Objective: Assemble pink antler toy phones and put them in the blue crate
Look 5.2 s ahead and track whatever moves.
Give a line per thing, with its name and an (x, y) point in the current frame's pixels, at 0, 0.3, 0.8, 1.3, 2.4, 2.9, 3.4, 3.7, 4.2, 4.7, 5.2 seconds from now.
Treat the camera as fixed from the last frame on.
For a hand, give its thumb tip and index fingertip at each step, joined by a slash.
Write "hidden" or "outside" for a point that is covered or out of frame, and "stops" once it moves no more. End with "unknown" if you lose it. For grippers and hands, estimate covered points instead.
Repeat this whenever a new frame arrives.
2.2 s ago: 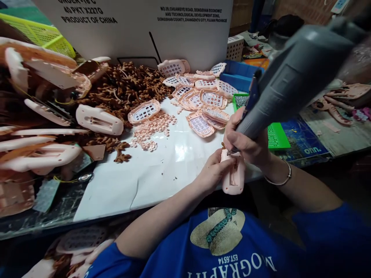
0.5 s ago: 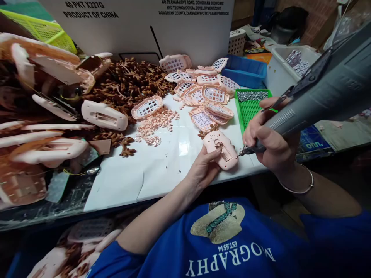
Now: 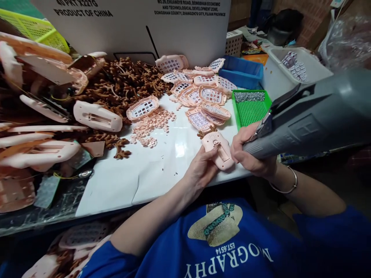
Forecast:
gray electric screwdriver: (322, 76) (325, 68) (305, 61) (301, 74) hidden (278, 116) hidden hidden hidden hidden hidden
pink toy phone with antlers: (218, 150) (221, 151) (221, 151) (220, 150) (212, 150) (207, 158) (173, 170) (141, 187) (151, 220) (161, 243) outside
left hand: (221, 149)/(217, 136) (224, 148)/(221, 138) (223, 149)/(221, 137) (227, 155)/(221, 142) (220, 150)/(217, 141) (211, 158)/(212, 150) (172, 179)/(172, 166) (124, 178)/(147, 173) (131, 219)/(157, 212) (149, 228)/(170, 219) (102, 257)/(108, 246)

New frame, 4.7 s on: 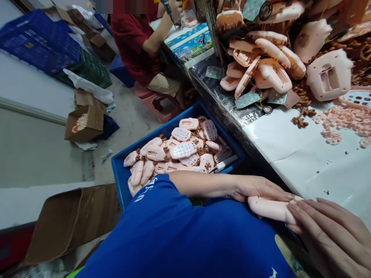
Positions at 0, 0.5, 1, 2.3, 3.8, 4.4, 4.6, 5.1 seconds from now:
pink toy phone with antlers: (275, 209) (195, 175) (195, 175) (195, 175) hidden hidden hidden hidden
green circuit board with wired speaker: hidden hidden hidden hidden outside (353, 220) (348, 216) (361, 227)
left hand: (300, 201)/(295, 207) (219, 151)/(220, 148) (289, 95)/(289, 95) outside outside (362, 216)/outside (350, 203)/outside (325, 213)/(361, 219)

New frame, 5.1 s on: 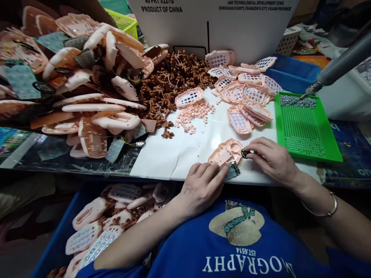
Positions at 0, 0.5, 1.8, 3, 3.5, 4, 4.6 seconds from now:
pink phone back shell: (226, 154) (226, 154) (226, 154) (237, 149) stops
green circuit board with wired speaker: (231, 171) (214, 162) (229, 137) (250, 138) (251, 139) (250, 140) (249, 136)
left hand: (220, 180)/(227, 168) (211, 166)/(211, 159) (228, 149)/(219, 127) (238, 151)/(236, 152) stops
right hand: (249, 154)/(244, 152) (237, 147)/(234, 147) (231, 142)/(227, 139) (250, 140)/(250, 140) (250, 142)/(248, 139) (251, 141)/(247, 135) (248, 137)/(248, 134)

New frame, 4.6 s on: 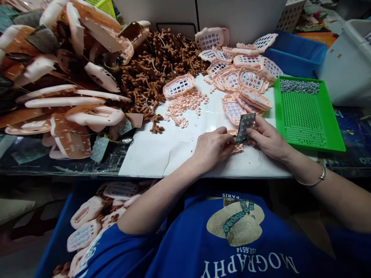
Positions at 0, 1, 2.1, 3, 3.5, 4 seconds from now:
pink phone back shell: (234, 143) (235, 145) (235, 145) (226, 148) (224, 152) (227, 154)
green circuit board with wired speaker: (246, 128) (243, 126) (235, 127) (225, 138) (223, 151) (228, 152)
left hand: (234, 144)/(233, 145) (230, 142)/(234, 137) (231, 142)/(229, 144) (220, 158)/(219, 128) (227, 162)/(212, 126) (227, 166)/(212, 130)
right hand: (244, 129)/(244, 126) (242, 128)/(238, 121) (237, 129)/(231, 119) (227, 136)/(219, 132) (226, 157)/(216, 143) (230, 161)/(223, 146)

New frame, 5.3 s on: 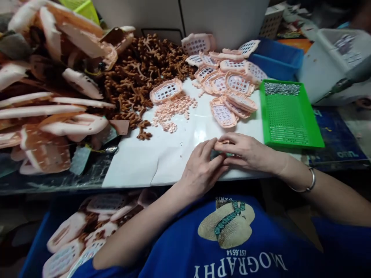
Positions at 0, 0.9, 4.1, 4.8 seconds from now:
gray electric screwdriver: (355, 76) outside (337, 60) (355, 89)
pink phone back shell: (223, 148) (245, 151) stops
green circuit board with wired speaker: (222, 152) (244, 150) (246, 153) (246, 152)
left hand: (226, 166)/(224, 157) (237, 163)/(249, 156) (237, 160)/(246, 158) (244, 162)/(244, 158)
right hand: (226, 159)/(217, 151) (343, 77)/(355, 61) (258, 121)/(266, 105) (291, 105)/(314, 79)

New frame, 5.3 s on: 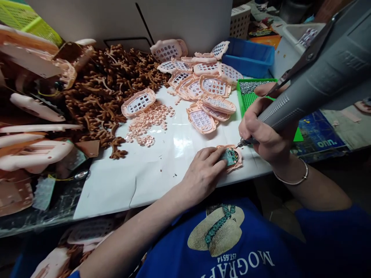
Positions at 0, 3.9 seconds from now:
pink phone back shell: (229, 158) (219, 166)
green circuit board with wired speaker: (228, 158) (219, 164)
left hand: (222, 168)/(228, 166) (213, 159)/(210, 158)

